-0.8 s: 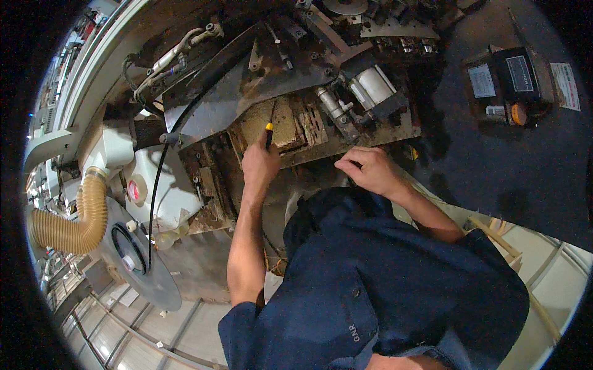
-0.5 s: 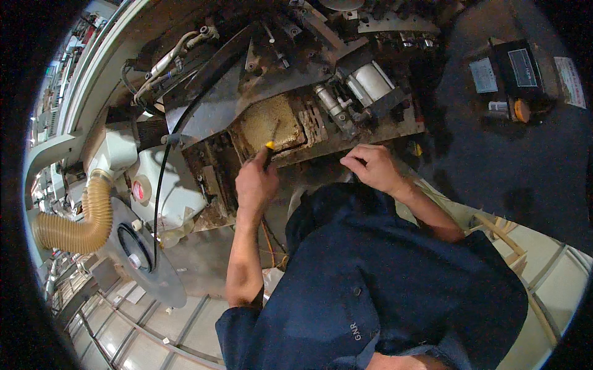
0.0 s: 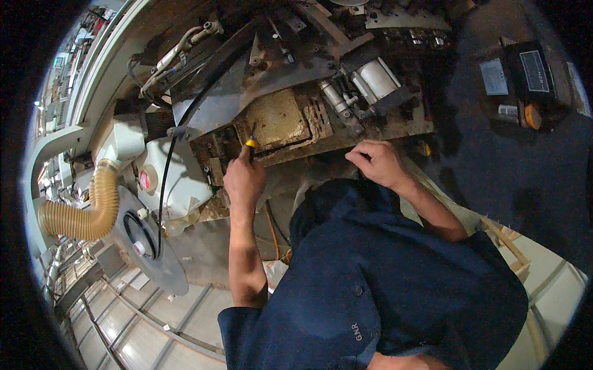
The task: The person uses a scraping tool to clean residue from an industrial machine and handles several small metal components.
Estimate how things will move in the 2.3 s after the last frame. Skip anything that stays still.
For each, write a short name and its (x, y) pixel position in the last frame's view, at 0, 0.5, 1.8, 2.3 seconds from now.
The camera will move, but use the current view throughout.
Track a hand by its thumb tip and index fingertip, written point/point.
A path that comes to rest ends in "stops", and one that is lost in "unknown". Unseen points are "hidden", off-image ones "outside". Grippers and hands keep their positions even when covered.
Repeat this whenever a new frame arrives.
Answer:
yellow and black handled scraping tool: (250, 144) (272, 157) (280, 143) (244, 161)
left hand: (254, 163)/(247, 146) (274, 177)/(267, 162) (272, 157)/(271, 145) (234, 179)/(232, 163)
right hand: (349, 157)/(353, 155) (350, 154)/(352, 152) (346, 160)/(351, 158) (336, 165)/(342, 162)

